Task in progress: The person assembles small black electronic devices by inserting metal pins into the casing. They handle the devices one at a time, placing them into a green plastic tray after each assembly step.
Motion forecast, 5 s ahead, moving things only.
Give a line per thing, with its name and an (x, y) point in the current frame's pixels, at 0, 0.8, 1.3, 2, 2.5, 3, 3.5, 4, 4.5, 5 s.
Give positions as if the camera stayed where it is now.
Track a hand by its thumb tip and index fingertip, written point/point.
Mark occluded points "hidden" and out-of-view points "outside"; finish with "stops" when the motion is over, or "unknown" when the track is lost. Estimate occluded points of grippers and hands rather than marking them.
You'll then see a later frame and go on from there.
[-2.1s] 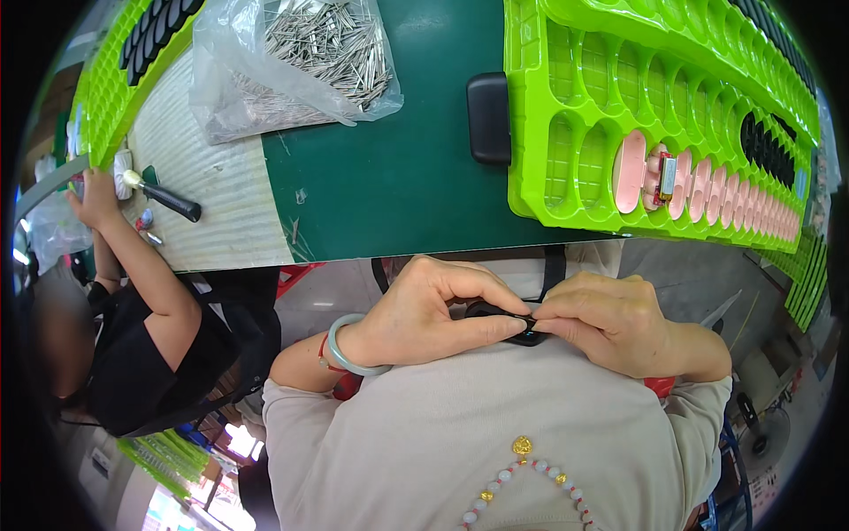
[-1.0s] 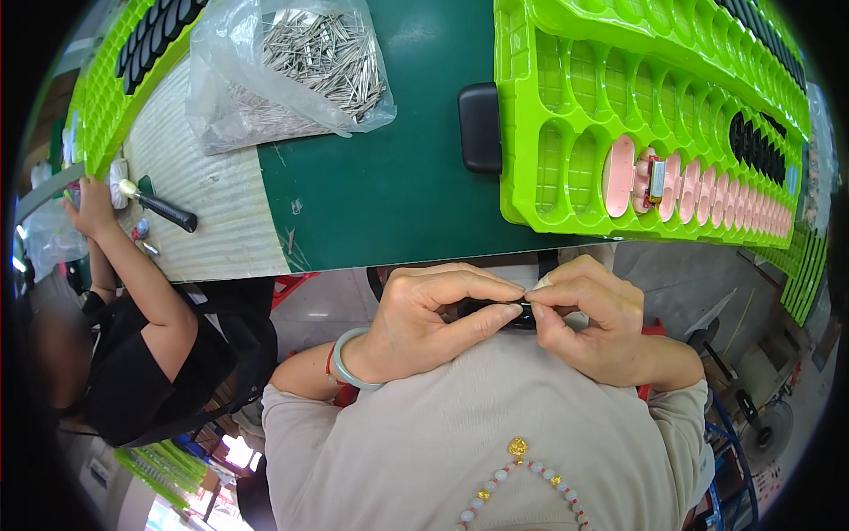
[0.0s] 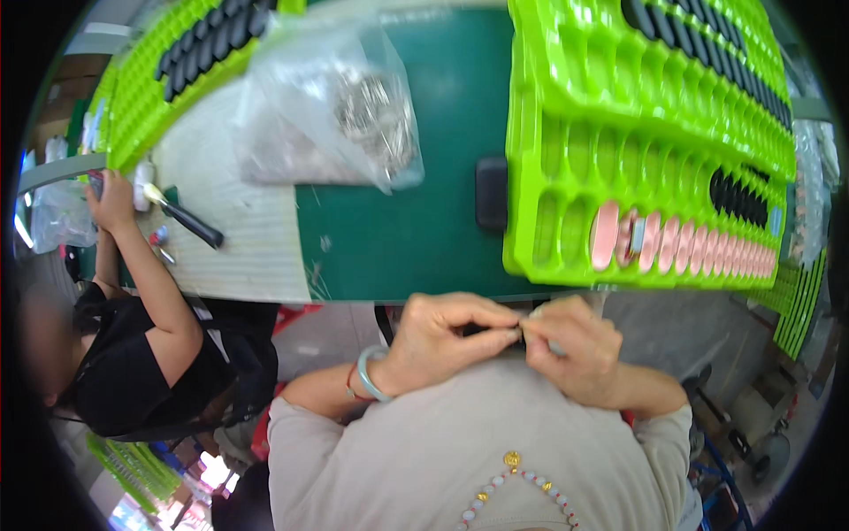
black earbud case insert with lid: (491, 333) (504, 322) (501, 319) (500, 317) (511, 314) (514, 316) stops
thin metal pin: (517, 327) (520, 312) (520, 313) (520, 311) (530, 298) stops
left hand: (505, 334)/(511, 317) (509, 323)/(514, 305) (510, 321)/(515, 304) (509, 320)/(514, 303) (503, 317)/(517, 291) (498, 310)/(517, 294) stops
right hand: (533, 334)/(532, 325) (531, 320)/(531, 306) (531, 316)/(532, 305) (532, 313)/(532, 304) (543, 306)/(547, 297) (542, 307)/(548, 292) (543, 310)/(548, 296) stops

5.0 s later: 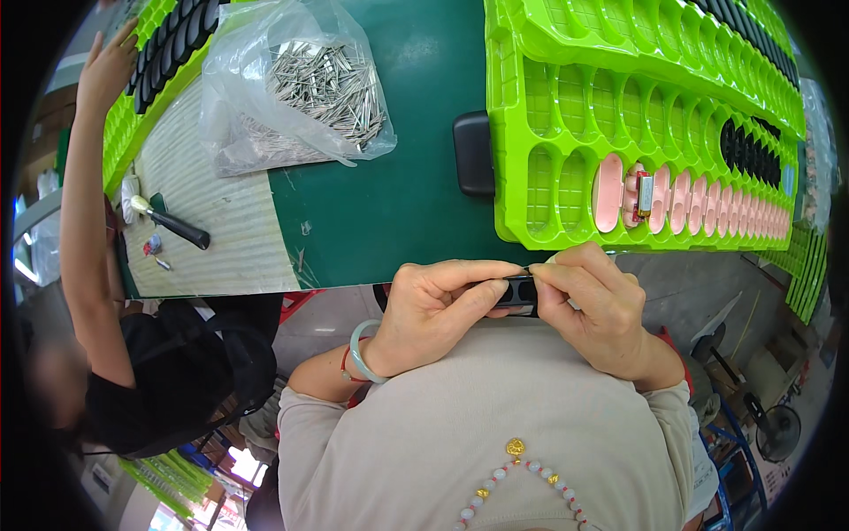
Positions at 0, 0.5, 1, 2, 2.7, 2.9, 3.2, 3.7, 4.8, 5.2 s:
black earbud case insert with lid: (515, 293) (540, 263) (596, 218) (547, 232) (550, 223) (552, 225) (552, 232) (541, 217) outside outside
black earbud case shell: (474, 153) (474, 153) (476, 163) (516, 239) (517, 224) (518, 229) (516, 235) (496, 232) outside outside
left hand: (497, 285)/(516, 269) (505, 266)/(508, 209) (482, 210)/(489, 68) (524, 303)/(521, 162) (529, 271)/(522, 189) (531, 275)/(531, 201) (521, 263)/(526, 199) (494, 248)/(513, 189) (380, 102)/(369, 94) (372, 100)/(365, 94)
right hand: (545, 286)/(546, 267) (532, 305)/(549, 232) (610, 230)/(583, 171) (530, 258)/(535, 208) (547, 259)/(548, 218) (550, 266)/(553, 221) (551, 244)/(543, 213) (573, 215)/(562, 136) outside outside

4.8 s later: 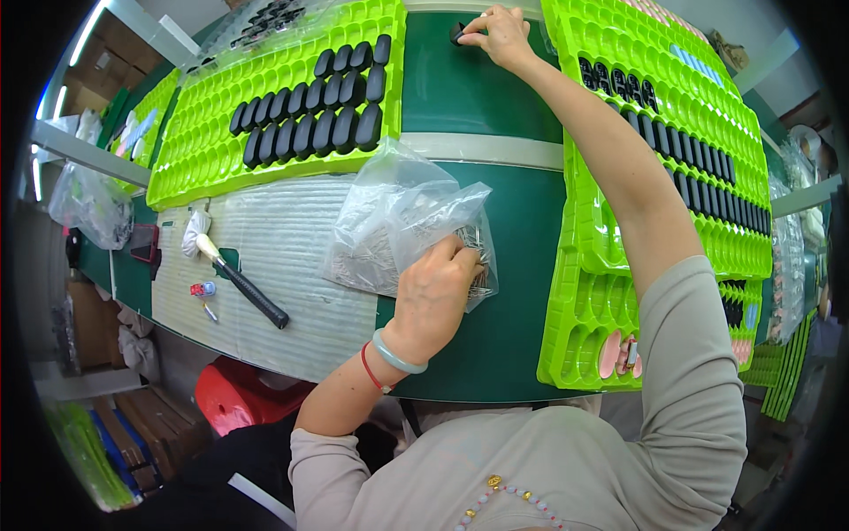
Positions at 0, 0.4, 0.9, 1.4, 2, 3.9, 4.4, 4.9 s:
black earbud case insert with lid: (696, 305) (696, 305) (696, 305) (696, 305) (691, 310) (536, 438) stops
thin metal pin: hidden hidden (511, 287) (622, 375) hidden (543, 428) stops
left hand: (478, 271)/(473, 263) (480, 271)/(477, 265) (502, 294)/(500, 293) (612, 379)/(610, 370) (695, 305)/(702, 305) (533, 434)/(543, 427) stops
right hand: (458, 42)/(463, 33) (459, 54)/(463, 44) (515, 206)/(507, 184) (624, 388)/(635, 374) (687, 379)/(686, 375) (557, 434)/(557, 425) stops

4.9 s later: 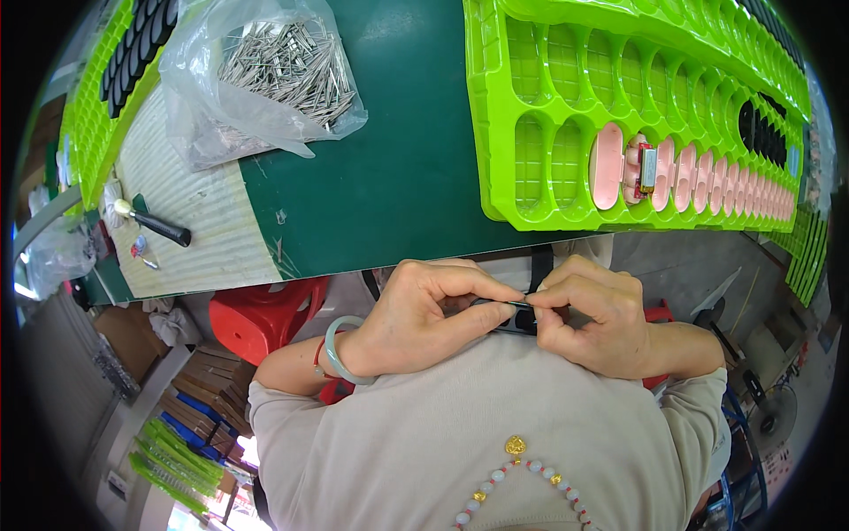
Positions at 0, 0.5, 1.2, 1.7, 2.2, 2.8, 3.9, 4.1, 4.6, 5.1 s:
black earbud case insert with lid: (511, 317) (506, 317) (702, 216) (732, 174) (730, 216) (557, 219) (539, 158) (496, 72) hidden hidden
black earbud case shell: outside outside outside outside (604, 75) (498, 212) (480, 177) (459, 119) hidden hidden
left hand: (500, 315)/(514, 300) (495, 313)/(510, 302) (678, 223)/(652, 142) outside (647, 67)/(616, 30) (486, 232)/(509, 166) (473, 189)/(490, 127) (449, 121)/(457, 65) (454, 84)/(478, 56) (467, 116)/(491, 93)
right hand: (540, 311)/(541, 301) (539, 314)/(537, 302) (647, 246)/(673, 169) (724, 194)/(709, 160) (713, 242)/(705, 183) (563, 248)/(553, 206) (582, 181)/(558, 117) (555, 206)/(546, 153) unknown

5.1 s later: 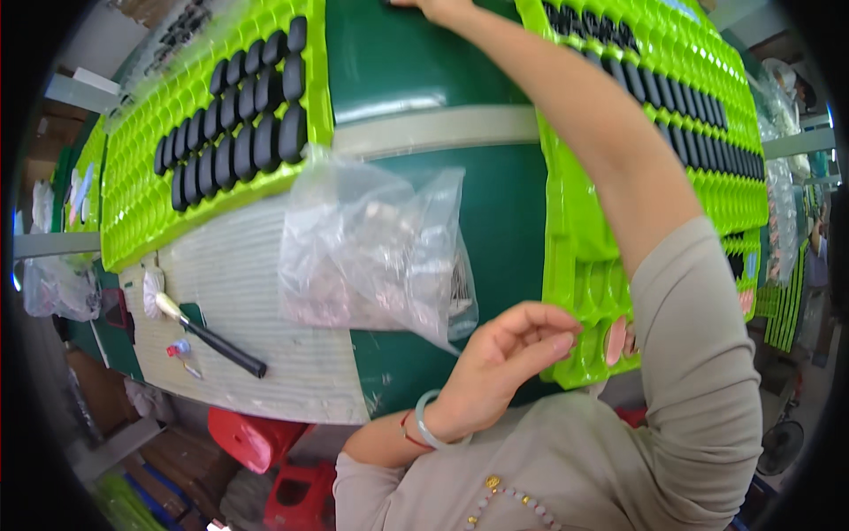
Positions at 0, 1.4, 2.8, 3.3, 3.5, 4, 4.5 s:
black earbud case insert with lid: hidden (744, 279) (532, 427) (539, 433) (533, 421) stops
thin metal pin: hidden hidden hidden hidden (573, 400) (554, 414) (552, 411)
left hand: (562, 342)/(572, 325) (731, 268)/(735, 259) (547, 404)/(545, 389) (542, 434)/(554, 400) (535, 419)/(544, 388) (524, 440)/(531, 399) (521, 432)/(530, 393)
right hand: (392, 2)/outside (394, 209)/(398, 202) (562, 377)/(565, 374) (577, 385)/(579, 380) (573, 392)/(578, 386) (570, 420)/(564, 418) (570, 415)/(561, 413)

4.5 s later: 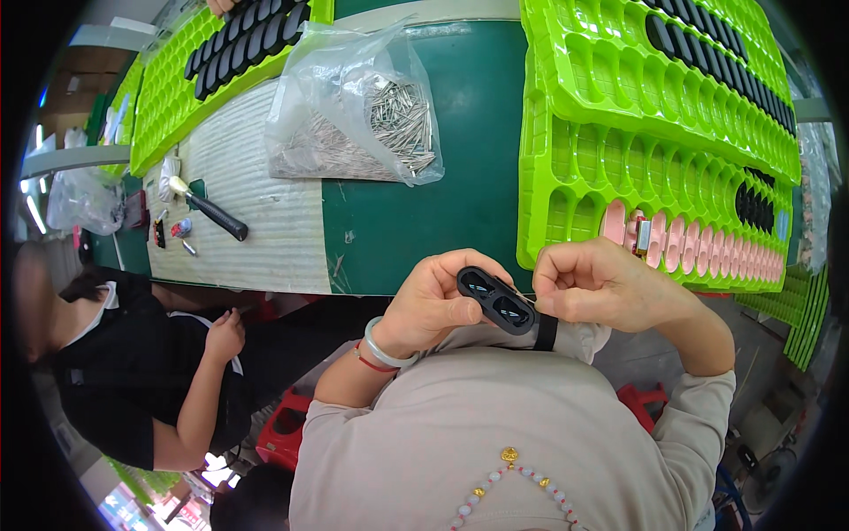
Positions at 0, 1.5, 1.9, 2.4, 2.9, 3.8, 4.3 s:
black earbud case insert with lid: (495, 300) (525, 326) (526, 330) (525, 329) (522, 326) (708, 235) (693, 228)
black earbud case shell: (661, 36) hidden hidden hidden hidden (665, 40) (681, 31)
thin metal pin: (527, 299) (547, 314) (545, 319) (546, 316) (543, 315) hidden hidden
left hand: (482, 314)/(504, 275) (537, 326)/(551, 304) unknown
right hand: (548, 307)/(539, 307) (558, 322)/(563, 309) (559, 323)/(563, 315) (560, 321)/(563, 312) (555, 325)/(558, 313) (724, 251)/(711, 200) (703, 233)/(690, 192)

